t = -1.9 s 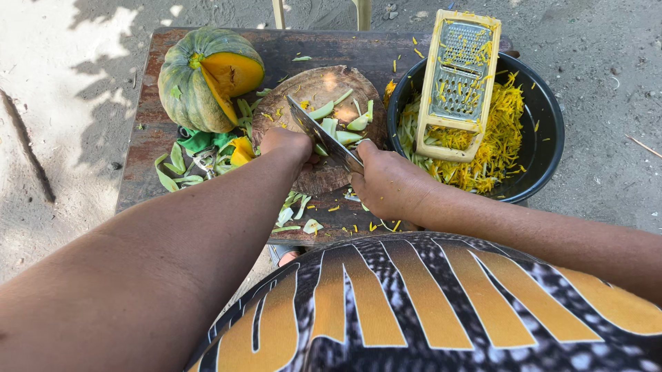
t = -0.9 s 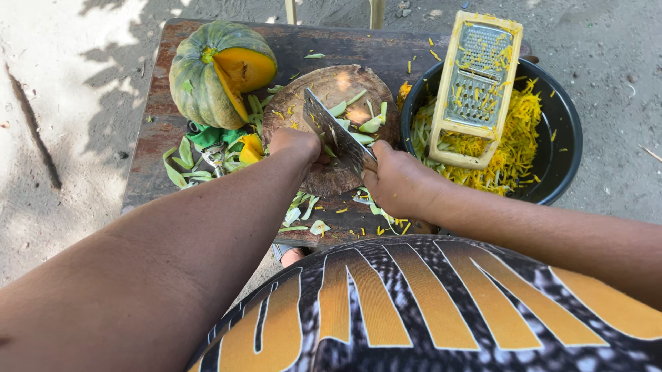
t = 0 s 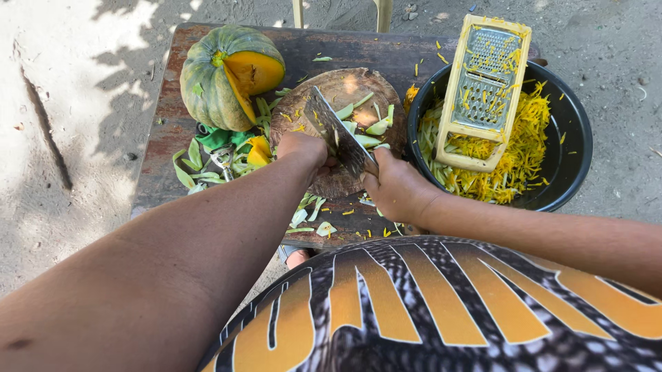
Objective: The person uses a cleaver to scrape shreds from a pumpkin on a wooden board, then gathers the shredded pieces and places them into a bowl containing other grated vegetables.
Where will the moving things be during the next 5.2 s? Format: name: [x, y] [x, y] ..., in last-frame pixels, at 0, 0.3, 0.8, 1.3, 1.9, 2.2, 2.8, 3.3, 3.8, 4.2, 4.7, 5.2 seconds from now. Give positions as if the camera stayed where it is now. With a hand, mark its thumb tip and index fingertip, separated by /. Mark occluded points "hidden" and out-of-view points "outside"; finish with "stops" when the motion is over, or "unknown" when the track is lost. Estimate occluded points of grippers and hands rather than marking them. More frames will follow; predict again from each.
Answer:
metal cleaver with wooden handle: [340, 134] [344, 125] [334, 137] [341, 131] [381, 115] [371, 109] [348, 132] [343, 134] [341, 136] [336, 129] [327, 131] [324, 134]
bunch of pale green vegetable pieces: [329, 151] [323, 150] [327, 150] [335, 137] [344, 121] [336, 120] [317, 153] [321, 145] stops
left hand: [322, 148]/[325, 150] [315, 146]/[318, 150] [314, 143]/[319, 148] [324, 148]/[325, 150] [345, 139]/[331, 134] [339, 132]/[328, 138] [315, 143]/[311, 147] [315, 149]/[315, 151] [319, 146]/[320, 147] [320, 143]/[322, 144] [316, 139]/[318, 139] [313, 142]/[320, 143]
right hand: [365, 177]/[378, 169] [370, 169]/[383, 160] [362, 182]/[378, 173] [363, 174]/[376, 164] [398, 161]/[403, 163] [391, 158]/[399, 158] [368, 173]/[377, 166] [366, 176]/[379, 167] [367, 177]/[382, 167] [364, 170]/[380, 160] [360, 173]/[374, 161] [355, 176]/[369, 162]

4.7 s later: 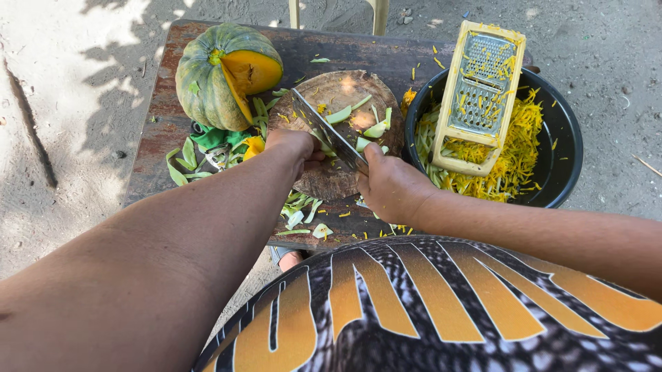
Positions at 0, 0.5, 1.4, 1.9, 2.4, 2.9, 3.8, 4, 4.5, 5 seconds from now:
metal cleaver with wooden handle: [330, 134] [327, 137] [321, 136] [324, 121] [320, 131] [322, 131] [325, 128] [340, 113] [383, 101] [341, 122]
bunch of pale green vegetable pieces: [323, 146] [322, 147] [318, 150] [318, 148] [319, 150] [323, 151] [318, 145] [326, 142] [362, 142] [306, 143]
left hand: [317, 142]/[320, 142] [315, 145]/[321, 145] [310, 144]/[314, 144] [311, 148]/[316, 147] [312, 145]/[315, 147] [311, 144]/[317, 147] [309, 143]/[316, 145] [311, 141]/[316, 142] [357, 160]/[361, 142] [306, 147]/[307, 146]
right hand: [362, 176]/[375, 164] [357, 178]/[371, 165] [348, 180]/[362, 166] [352, 159]/[368, 146] [349, 173]/[366, 158] [353, 173]/[367, 162] [349, 172]/[362, 160] [367, 156]/[374, 156] [404, 146]/[411, 151] [369, 165]/[375, 164]

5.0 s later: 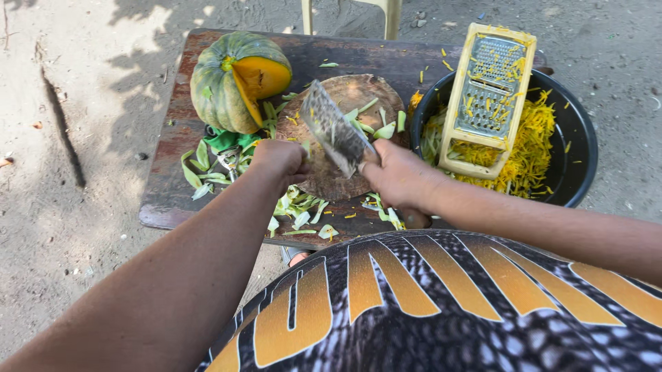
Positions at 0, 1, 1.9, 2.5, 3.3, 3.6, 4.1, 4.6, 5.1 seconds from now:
metal cleaver with wooden handle: [337, 128] [329, 135] [330, 131] [334, 139] [352, 134] [345, 140] [342, 142] [340, 144] [340, 133]
bunch of pale green vegetable pieces: [306, 149] [323, 152] [325, 152] [328, 158] [333, 155] [333, 159] [335, 161] [337, 163] [326, 150]
left hand: [306, 153]/[307, 151] [320, 149]/[323, 152] [319, 149]/[322, 150] [321, 156]/[322, 154] [332, 153]/[319, 162] [321, 163]/[314, 163] [322, 165]/[317, 165] [321, 164]/[316, 164] [313, 154]/[314, 159]
right hand: [365, 169]/[372, 168] [358, 177]/[371, 165] [353, 172]/[368, 163] [362, 179]/[377, 172] [378, 174]/[389, 169] [373, 182]/[387, 175] [372, 185]/[385, 176] [367, 185]/[381, 177] [367, 176]/[381, 170]

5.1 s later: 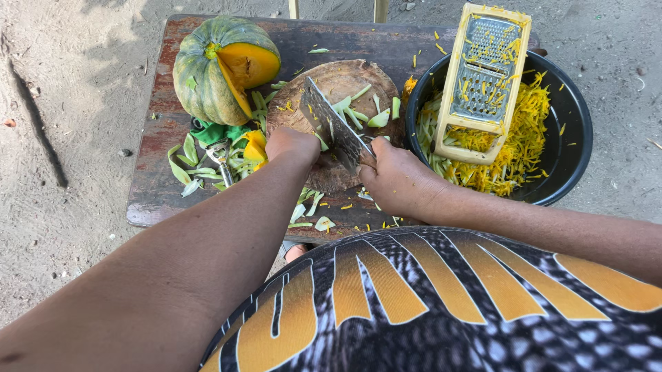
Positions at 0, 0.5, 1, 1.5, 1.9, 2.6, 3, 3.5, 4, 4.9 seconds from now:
metal cleaver with wooden handle: [335, 124] [326, 130] [326, 130] [325, 132] [333, 123] [374, 112] [336, 140] [342, 127] [332, 132] [332, 125]
bunch of pale green vegetable pieces: [322, 143] [323, 148] [321, 148] [318, 148] [322, 146] [337, 121] [285, 112] [325, 144] stops
left hand: [308, 147]/[309, 152] [312, 152]/[311, 154] [309, 148]/[311, 150] [310, 146]/[313, 144] [314, 144]/[313, 148] [317, 118]/[315, 110] [285, 123]/[284, 132] [319, 147]/[320, 149] stops
right hand: [364, 168]/[378, 162] [359, 177]/[373, 167] [353, 175]/[366, 166] [357, 175]/[371, 168] [359, 166]/[368, 161] [390, 158]/[398, 165] [362, 183]/[374, 180] [366, 166]/[381, 159] [366, 176]/[380, 166] [359, 169]/[372, 160]

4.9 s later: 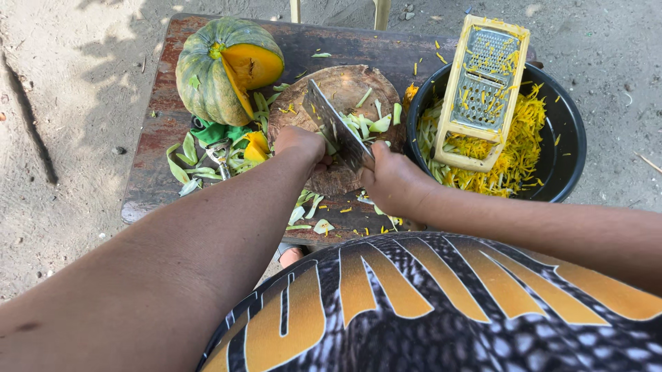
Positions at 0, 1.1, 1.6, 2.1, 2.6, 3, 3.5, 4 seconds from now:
metal cleaver with wooden handle: [337, 126] [332, 127] [336, 127] [386, 100] [403, 96] [363, 115] [377, 106] [377, 122]
bunch of pale green vegetable pieces: [329, 146] [328, 151] [330, 149] [345, 127] [362, 104] [292, 126] [340, 133] [344, 135]
left hand: [321, 144]/[324, 146] [318, 151]/[322, 156] [322, 148]/[321, 151] [355, 131]/[355, 122] [363, 118]/[359, 116] [294, 127]/[293, 133] [322, 134]/[319, 129] [337, 129]/[344, 123]
right hand: [363, 171]/[377, 163] [359, 172]/[374, 163] [364, 172]/[379, 164] [405, 152]/[409, 156] [419, 146]/[424, 151] [385, 162]/[392, 165] [393, 150]/[405, 144] [397, 168]/[408, 161]

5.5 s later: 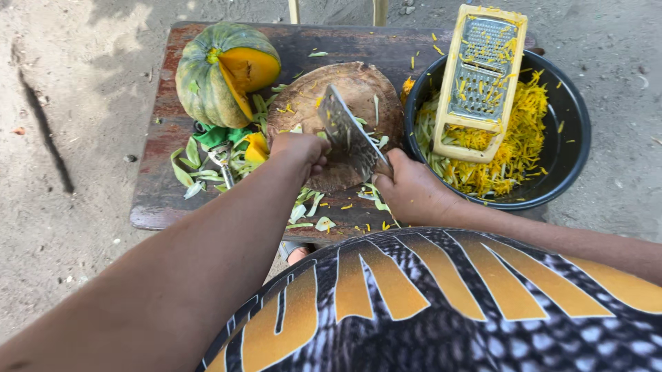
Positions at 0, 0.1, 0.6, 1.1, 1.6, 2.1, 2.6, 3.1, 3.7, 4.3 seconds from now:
metal cleaver with wooden handle: [350, 134] [357, 130] [357, 132] [353, 127] [351, 129] [349, 129] [352, 110] [366, 122] [398, 117] [389, 125]
bunch of pale green vegetable pieces: [321, 136] [328, 133] [340, 143] [339, 141] [340, 141] [342, 147] [339, 143] [339, 138] [350, 137] [342, 132]
left hand: [326, 144]/[323, 148] [335, 140]/[333, 146] [334, 144]/[336, 145] [330, 140]/[336, 145] [331, 141]/[336, 145] [332, 144]/[336, 147] [329, 145]/[334, 146] [316, 93]/[361, 113] [325, 117]/[324, 121] [337, 148]/[329, 146]
right hand: [377, 177]/[389, 173] [382, 172]/[392, 168] [381, 178]/[394, 170] [377, 169]/[390, 163] [376, 179]/[390, 168] [377, 176]/[392, 168] [381, 158]/[389, 157] [405, 158]/[410, 167] [416, 161]/[430, 156] [411, 170]/[423, 167]

